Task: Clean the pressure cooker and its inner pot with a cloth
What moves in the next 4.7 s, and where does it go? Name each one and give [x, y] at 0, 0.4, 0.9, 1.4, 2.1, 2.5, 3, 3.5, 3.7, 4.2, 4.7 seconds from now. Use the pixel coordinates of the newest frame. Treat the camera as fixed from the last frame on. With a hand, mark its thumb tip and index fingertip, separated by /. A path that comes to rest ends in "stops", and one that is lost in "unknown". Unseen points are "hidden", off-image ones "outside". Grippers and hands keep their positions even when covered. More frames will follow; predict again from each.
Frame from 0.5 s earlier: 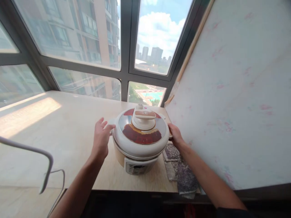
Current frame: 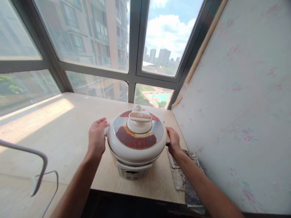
cream and gold pressure cooker body: [136, 156] [132, 153] [132, 153] [133, 155] [132, 156] [132, 155] [132, 154] [137, 152] [139, 150] [151, 142] [139, 133]
white and maroon cooker lid: [138, 132] [134, 130] [133, 130] [134, 131] [133, 132] [133, 130] [137, 128] [157, 110] [173, 104] [171, 112] [167, 121]
left hand: [109, 123]/[106, 120] [117, 115]/[114, 106] [143, 123]/[137, 115] [150, 119]/[138, 116] [144, 122]/[137, 118] [142, 125]/[136, 119] [143, 123]/[137, 117] [151, 96]/[142, 95] [173, 93]/[161, 93] [174, 111]/[171, 105] [170, 120]/[168, 117]
right hand: [166, 128]/[165, 132] [161, 126]/[160, 131] [162, 125]/[159, 130] [162, 126]/[159, 129] [163, 125]/[162, 132] [166, 126]/[161, 133] [167, 125]/[162, 135] [168, 126]/[161, 135] [169, 126]/[160, 134] [168, 125]/[160, 133] [164, 124]/[160, 127]

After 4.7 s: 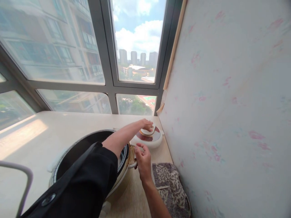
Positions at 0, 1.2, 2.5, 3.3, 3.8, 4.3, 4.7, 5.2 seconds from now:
cream and gold pressure cooker body: [93, 170] [92, 168] [85, 183] [57, 195] stops
white and maroon cooker lid: [147, 134] [148, 136] [144, 141] stops
black and copper inner pot: [86, 154] [86, 154] [86, 154] [86, 154] [68, 167] [57, 156] [148, 173] [149, 186]
left hand: [152, 131]/[151, 128] [152, 137]/[152, 130] [62, 154]/[67, 145] [29, 158]/[40, 154] [21, 170]/[28, 171] outside outside/[93, 189] [122, 202]/[122, 194]
right hand: [135, 145]/[135, 146] [138, 145]/[136, 147] [135, 150]/[134, 148] [107, 143]/[111, 145] [96, 152]/[105, 151] [104, 130]/[110, 124] [175, 147]/[175, 140] [168, 167]/[169, 162]

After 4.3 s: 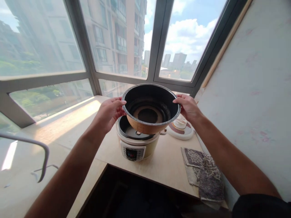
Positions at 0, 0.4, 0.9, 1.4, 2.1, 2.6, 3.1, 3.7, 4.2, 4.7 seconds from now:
black and copper inner pot: [151, 109] [205, 131] [192, 151] [184, 152] [184, 150] [185, 151] [187, 152] [195, 152] [200, 152] [218, 160]
grey-purple patterned cloth: [203, 171] [203, 171] [203, 171] [203, 171] [203, 171] [214, 169] [229, 166] [260, 161] [243, 150] [214, 146]
left hand: [127, 104]/[127, 101] [185, 132]/[180, 124] [176, 151]/[174, 148] [170, 153]/[168, 152] [170, 154]/[163, 146] [173, 159]/[168, 153] [172, 160]/[168, 154] [181, 158]/[176, 152] [190, 158]/[186, 151] [185, 154]/[177, 142]
right hand: [172, 102]/[174, 99] [226, 121]/[224, 118] [206, 146]/[207, 143] [198, 146]/[198, 143] [204, 157]/[202, 151] unknown

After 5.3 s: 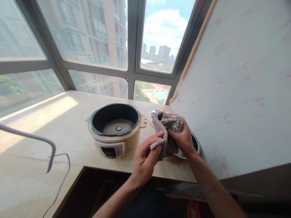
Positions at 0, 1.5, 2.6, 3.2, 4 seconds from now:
cream and gold pressure cooker body: [115, 131] [115, 131] [115, 131] [121, 132] [123, 133]
grey-purple patterned cloth: [166, 131] [159, 135] [167, 113] [128, 109] [109, 126]
left hand: [159, 144]/[163, 141] [142, 131]/[151, 130] [152, 131]/[165, 121] [89, 112]/[89, 108] [90, 115]/[91, 110]
right hand: [166, 128]/[170, 116] [164, 134]/[170, 123] [161, 125]/[165, 115] [128, 100]/[133, 99] [103, 129]/[97, 120]

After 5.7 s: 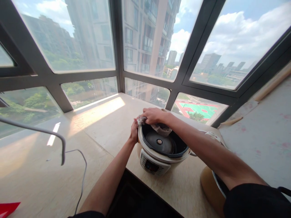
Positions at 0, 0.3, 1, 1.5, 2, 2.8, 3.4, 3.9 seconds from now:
grey-purple patterned cloth: [156, 124] [154, 126] [152, 124] [159, 120] [190, 137] [167, 137] [162, 148] [162, 140]
right hand: [145, 121]/[141, 120] [144, 123]/[140, 124] [147, 121]/[138, 121] [155, 116]/[151, 113] [184, 129]/[178, 128] [158, 128]/[159, 125] [146, 148]/[144, 141] [146, 143]/[144, 143]

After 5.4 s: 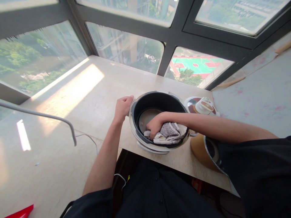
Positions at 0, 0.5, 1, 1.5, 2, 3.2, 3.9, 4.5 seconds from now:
grey-purple patterned cloth: [167, 133] [153, 127] [154, 129] [176, 113] [154, 105] [185, 130] [162, 129] [149, 120]
right hand: [150, 140]/[150, 137] [141, 121]/[139, 116] [151, 131]/[139, 123] [185, 121]/[175, 127] [159, 107]/[153, 108] [188, 146]/[188, 151] [149, 147]/[138, 139] [135, 114]/[132, 110]

